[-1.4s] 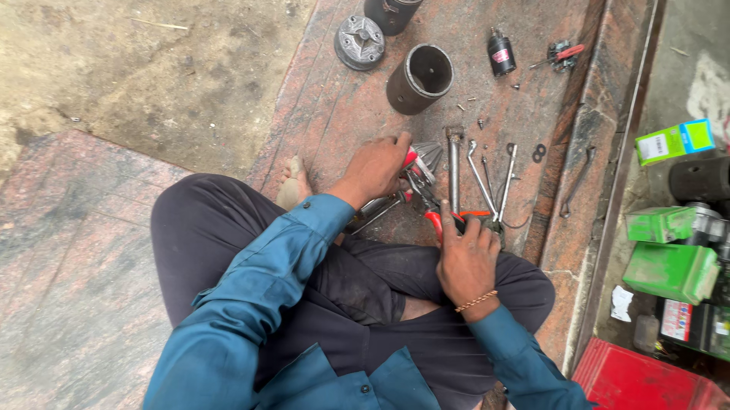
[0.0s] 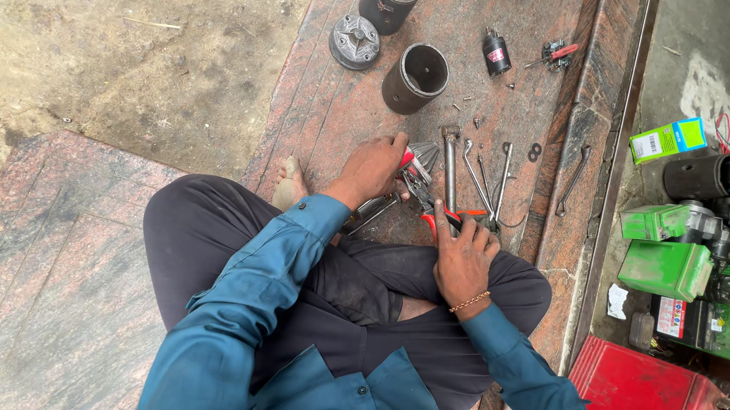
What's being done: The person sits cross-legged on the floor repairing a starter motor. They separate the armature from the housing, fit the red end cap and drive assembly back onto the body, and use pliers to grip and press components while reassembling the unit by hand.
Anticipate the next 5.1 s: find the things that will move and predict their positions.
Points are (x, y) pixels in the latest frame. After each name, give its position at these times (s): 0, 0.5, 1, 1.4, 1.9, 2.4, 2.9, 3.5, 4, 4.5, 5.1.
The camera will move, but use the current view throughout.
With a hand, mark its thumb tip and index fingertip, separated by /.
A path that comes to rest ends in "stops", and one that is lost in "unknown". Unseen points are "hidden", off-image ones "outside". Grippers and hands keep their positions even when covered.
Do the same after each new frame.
red-handled pliers: (433, 213) (433, 224) (431, 216) (428, 217) (424, 214) (404, 214) (426, 208) (431, 211) (433, 209) (431, 215) (425, 211)
left hand: (404, 197)/(397, 148) (405, 200)/(400, 146) (403, 192)/(396, 144) (401, 196)/(393, 147) (384, 187)/(383, 152) unknown
right hand: (451, 244)/(441, 204) (442, 244)/(433, 218) (441, 245)/(444, 204) (434, 247)/(443, 207) (427, 241)/(434, 199) (413, 225)/(400, 209) (439, 245)/(437, 196) (448, 248)/(441, 198) (451, 243)/(440, 198) (433, 239)/(431, 203) (434, 244)/(436, 201)

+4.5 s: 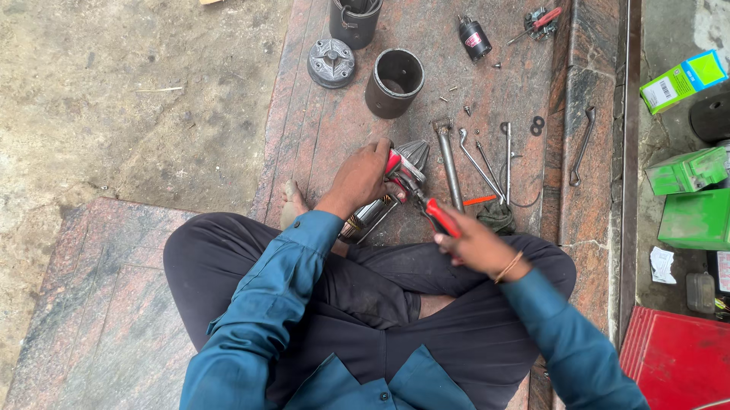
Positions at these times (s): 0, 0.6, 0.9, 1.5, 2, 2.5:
right hand: (439, 233)/(431, 199) (443, 238)/(436, 196) (445, 240)/(436, 197) (454, 234)/(434, 213) (438, 239)/(434, 197) (438, 243)/(436, 199)

